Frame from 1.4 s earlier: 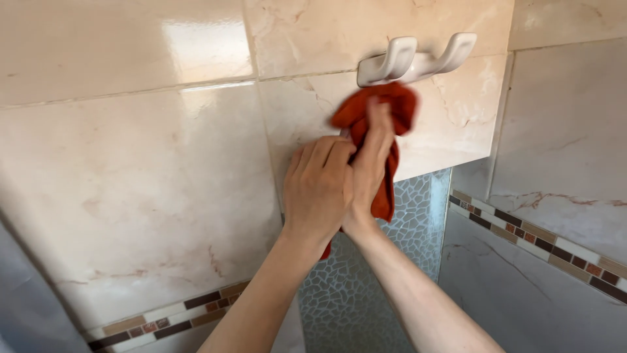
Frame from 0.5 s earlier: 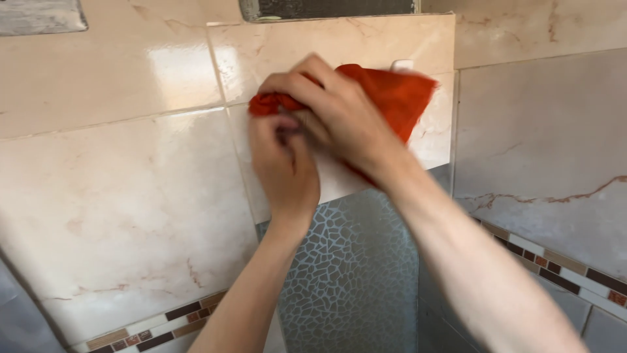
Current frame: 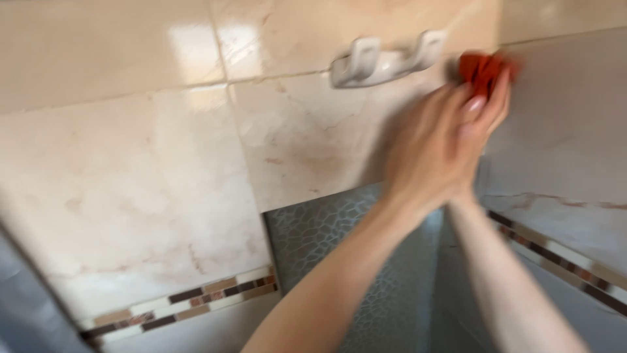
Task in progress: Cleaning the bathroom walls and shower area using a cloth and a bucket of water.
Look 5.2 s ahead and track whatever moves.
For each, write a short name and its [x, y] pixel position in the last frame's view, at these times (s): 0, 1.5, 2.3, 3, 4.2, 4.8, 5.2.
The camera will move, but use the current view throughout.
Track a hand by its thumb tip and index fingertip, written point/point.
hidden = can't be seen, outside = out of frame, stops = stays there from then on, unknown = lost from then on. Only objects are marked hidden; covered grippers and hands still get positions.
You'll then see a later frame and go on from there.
red-orange cloth: [484, 75] [296, 283] [317, 242] outside hidden hidden hidden
left hand: [472, 113]/[470, 92] [296, 308]/[274, 295] [324, 268]/[315, 246] outside unknown
right hand: [461, 101]/[503, 78] [286, 305]/[272, 284] [322, 265]/[312, 246] outside unknown

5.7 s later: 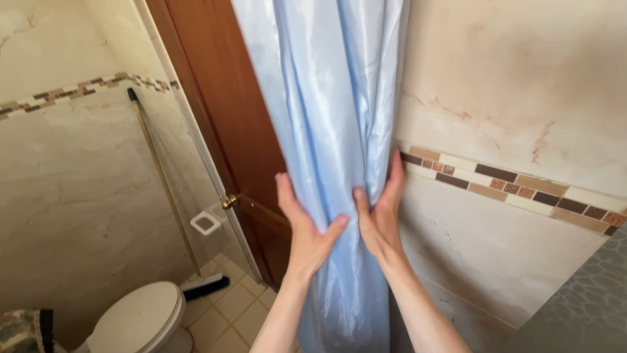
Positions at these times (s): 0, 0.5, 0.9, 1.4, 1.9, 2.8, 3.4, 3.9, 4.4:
light blue shower curtain: [338, 157] [340, 157] [337, 167] [330, 198] [335, 223] [321, 239] [321, 224] [318, 245] [337, 214]
left hand: [349, 220]/[281, 177] [348, 205]/[329, 186] [343, 197]/[333, 182] [363, 307]/[332, 262] [335, 282]/[336, 270] [329, 294]/[317, 273] [343, 276]/[322, 264] [351, 294]/[327, 275] [360, 304]/[336, 263]
right hand: [363, 186]/[399, 153] [311, 205]/[340, 171] [308, 276]/[328, 215] [312, 250]/[317, 253] [320, 352]/[362, 288] [367, 291]/[365, 250] [352, 338]/[366, 268] [349, 319]/[359, 304] [368, 266]/[371, 260]

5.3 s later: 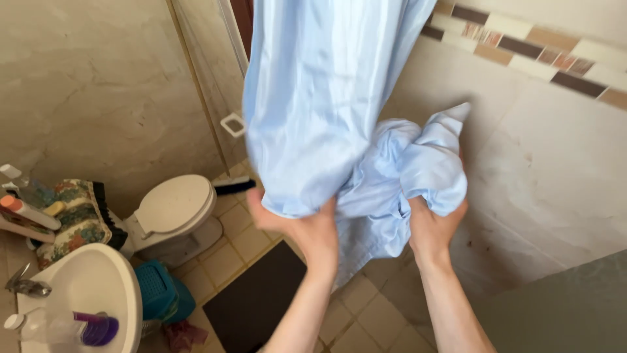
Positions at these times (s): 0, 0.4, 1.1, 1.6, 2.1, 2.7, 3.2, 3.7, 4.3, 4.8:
red-orange cloth: outside outside outside outside outside outside outside outside outside [59, 340]
light blue shower curtain: [338, 132] [368, 76] outside outside outside outside outside hidden hidden hidden
left hand: [342, 188]/[269, 194] [403, 143]/[375, 73] unknown
right hand: [391, 185]/[423, 166] [431, 159]/[473, 134] outside unknown

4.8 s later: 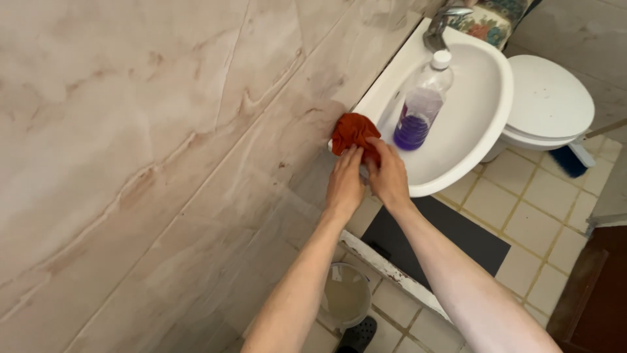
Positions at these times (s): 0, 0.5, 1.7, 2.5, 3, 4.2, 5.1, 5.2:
red-orange cloth: [356, 134] [364, 253] [330, 317] [323, 337] [341, 343] [334, 347] stops
left hand: [357, 182]/[359, 148] [341, 262]/[335, 245] [324, 330]/[327, 318] [326, 338]/[320, 322] [333, 352]/[325, 330] [335, 326]/[336, 328] [344, 331]/[339, 329] [344, 322]/[342, 327]
right hand: [369, 162]/[368, 137] [389, 260]/[389, 237] [350, 330]/[338, 318] [322, 348]/[324, 338] [358, 346]/[354, 333] outside outside outside

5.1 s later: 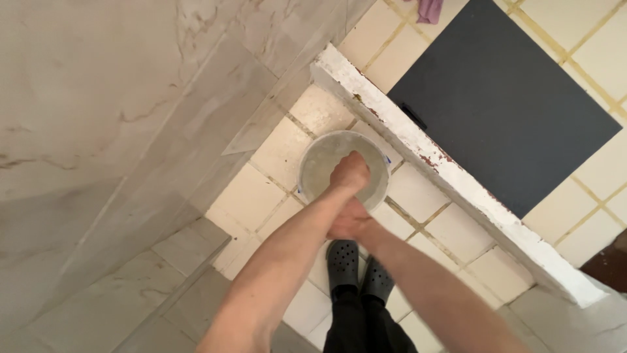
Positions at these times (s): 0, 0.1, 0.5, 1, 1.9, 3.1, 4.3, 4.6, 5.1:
red-orange cloth: [349, 182] [349, 182] [458, 178] outside hidden hidden hidden hidden hidden
left hand: [365, 165]/[358, 166] [366, 151]/[363, 162] [419, 169]/[434, 161] outside unknown
right hand: [312, 225]/[333, 226] [320, 231]/[336, 227] [498, 172]/[516, 143] outside unknown

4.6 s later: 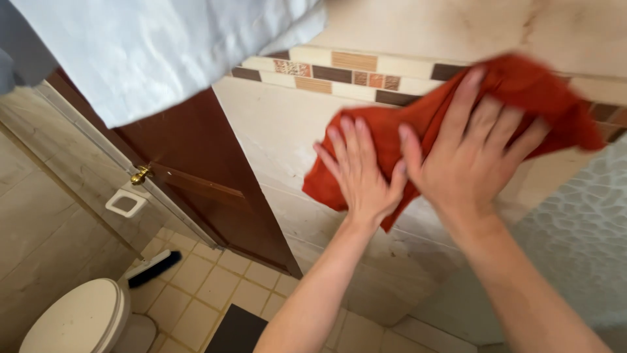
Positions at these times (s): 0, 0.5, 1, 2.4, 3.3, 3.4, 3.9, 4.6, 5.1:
red-orange cloth: [426, 123] [323, 109] [311, 166] [410, 242] [355, 230] [375, 239] [451, 214] [423, 249] [422, 276]
left hand: [402, 158]/[358, 121] [280, 139]/[257, 115] [302, 188]/[274, 175] [396, 246]/[390, 223] [345, 229]/[322, 217] [364, 234]/[338, 219] [441, 199]/[439, 167] [417, 255]/[420, 227] [409, 274]/[421, 266]
right hand: [402, 114]/[482, 67] [274, 103]/[295, 80] [298, 171]/[289, 148] [410, 250]/[429, 226] [356, 234]/[345, 223] [379, 242]/[369, 229] [462, 214]/[490, 176] [419, 258]/[445, 237] [430, 283]/[434, 267]

